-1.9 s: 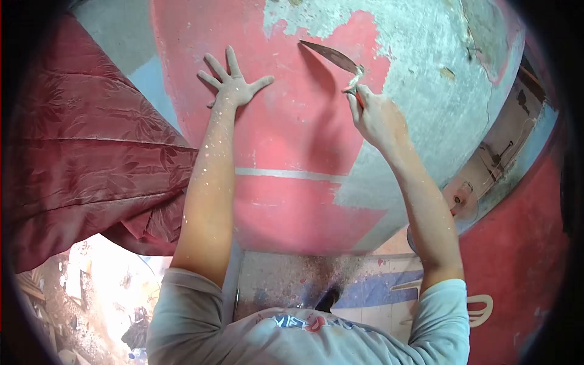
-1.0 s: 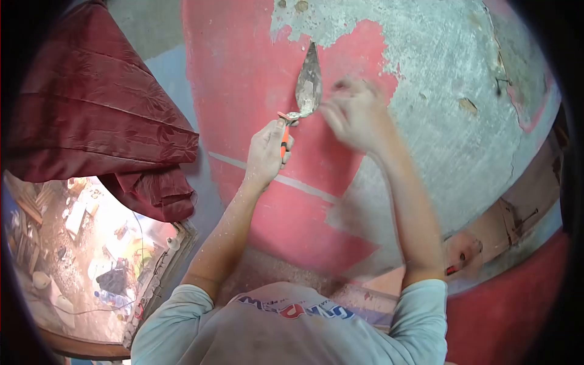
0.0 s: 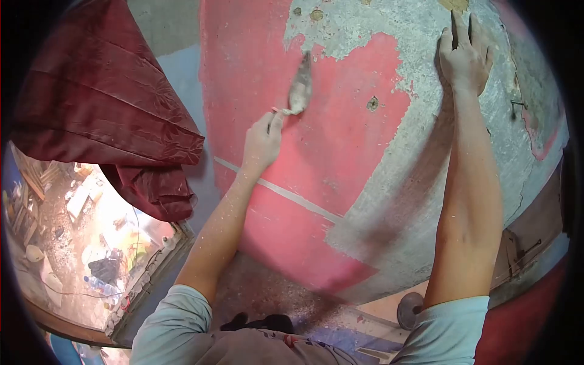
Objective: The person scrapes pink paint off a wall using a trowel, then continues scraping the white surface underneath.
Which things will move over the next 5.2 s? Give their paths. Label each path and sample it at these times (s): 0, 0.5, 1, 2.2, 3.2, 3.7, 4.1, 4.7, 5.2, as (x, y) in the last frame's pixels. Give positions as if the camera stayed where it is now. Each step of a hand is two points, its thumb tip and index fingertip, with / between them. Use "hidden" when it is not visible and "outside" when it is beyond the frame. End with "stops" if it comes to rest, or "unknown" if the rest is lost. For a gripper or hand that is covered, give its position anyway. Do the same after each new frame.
metal trowel with orange handle: (297, 99) (298, 95) (279, 89) (289, 91) (292, 87) (307, 100) (304, 93) (285, 32) outside
left hand: (281, 114)/(278, 124) (268, 106)/(266, 112) (262, 98)/(261, 109) (266, 93)/(268, 110) (269, 92)/(276, 108) (283, 103)/(288, 111) (282, 98)/(287, 108) (264, 33)/(269, 44) outside/(265, 1)

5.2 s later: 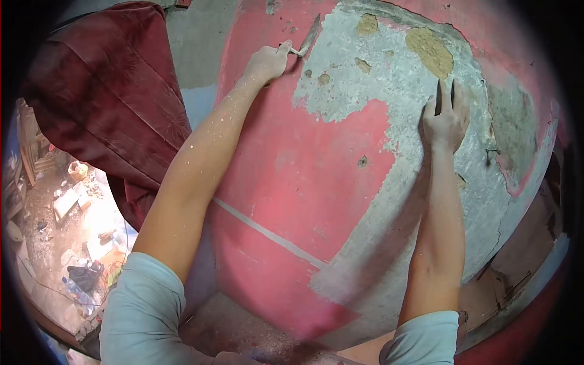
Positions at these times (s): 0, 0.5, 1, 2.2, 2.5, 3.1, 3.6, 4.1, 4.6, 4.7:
metal trowel with orange handle: (306, 47) (321, 30) (303, 57) (276, 61) (278, 62) (301, 77) (285, 77) (299, 76) (282, 87) (294, 99)
left hand: (288, 42)/(284, 59) (306, 23)/(292, 36) (284, 52)/(281, 61) (260, 62)/(258, 72) (260, 60)/(254, 72) (278, 69)/(274, 79) (269, 74)/(266, 89) (281, 67)/(271, 93) (265, 84)/(262, 104) (270, 91)/(264, 110)

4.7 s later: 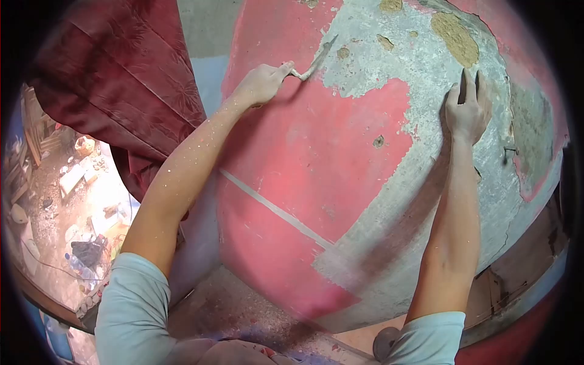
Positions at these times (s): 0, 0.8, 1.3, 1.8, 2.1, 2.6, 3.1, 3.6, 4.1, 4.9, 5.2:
metal trowel with orange handle: (310, 70) (296, 69) (296, 74) (290, 75) (298, 82) (287, 79) (292, 81) (285, 79) (295, 94) (282, 81) (284, 86)
left hand: (286, 61)/(278, 80) (278, 64)/(274, 87) (276, 66)/(264, 92) (272, 71)/(263, 94) (279, 77)/(274, 89) (272, 81)/(266, 88) (273, 80)/(273, 86) (270, 82)/(272, 89) (272, 93)/(274, 101) (266, 86)/(269, 95) (265, 88)/(269, 97)

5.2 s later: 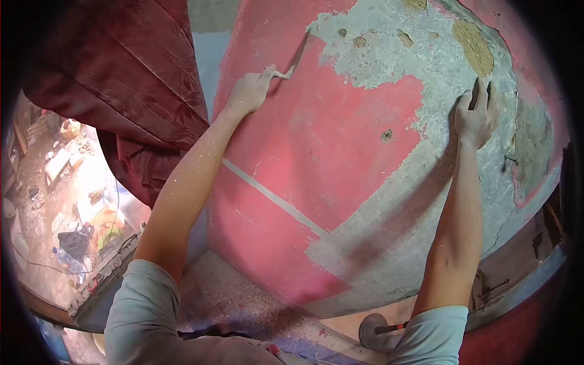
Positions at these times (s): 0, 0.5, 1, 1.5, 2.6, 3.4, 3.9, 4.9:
metal trowel with orange handle: (292, 68) (300, 79) (300, 82) (285, 72) (292, 77) (293, 83) (281, 75) (281, 72)
left hand: (273, 69)/(274, 79) (279, 81)/(276, 88) (281, 80)/(278, 88) (264, 71)/(264, 89) (271, 76)/(268, 86) (275, 81)/(275, 90) (261, 76)/(262, 89) (263, 72)/(264, 86)

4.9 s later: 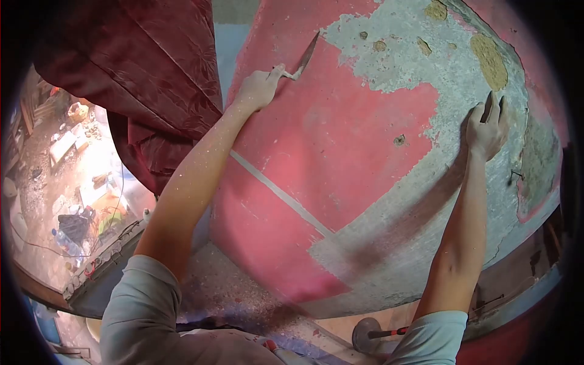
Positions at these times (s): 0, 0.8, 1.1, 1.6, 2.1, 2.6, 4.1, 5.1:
metal trowel with orange handle: (300, 69) (307, 74) (307, 71) (318, 66) (319, 64) (324, 89) (303, 79) (291, 66)
left hand: (283, 67)/(281, 81) (286, 70)/(285, 80) (288, 66)/(285, 77) (298, 64)/(295, 79) (301, 60)/(295, 75) (301, 85)/(299, 96) (283, 77)/(280, 85) (273, 66)/(270, 80)

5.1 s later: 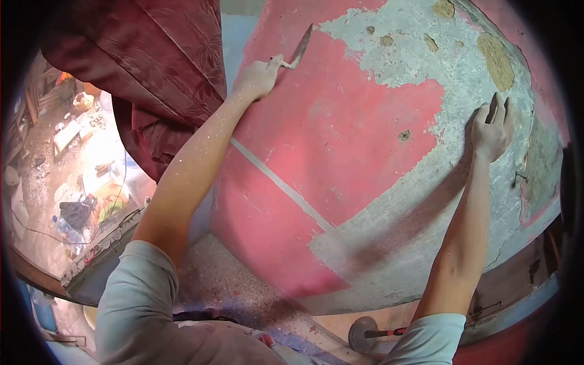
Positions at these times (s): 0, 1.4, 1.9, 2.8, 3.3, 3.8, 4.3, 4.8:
metal trowel with orange handle: (297, 57) (327, 90) (297, 69) (300, 62) (289, 54) (294, 53) (295, 50) (302, 50)
left hand: (280, 57)/(276, 71) (303, 89)/(303, 92) (287, 75)/(285, 81) (286, 64)/(282, 64) (274, 52)/(272, 61) (274, 49)/(271, 60) (277, 46)/(273, 58) (285, 46)/(283, 54)

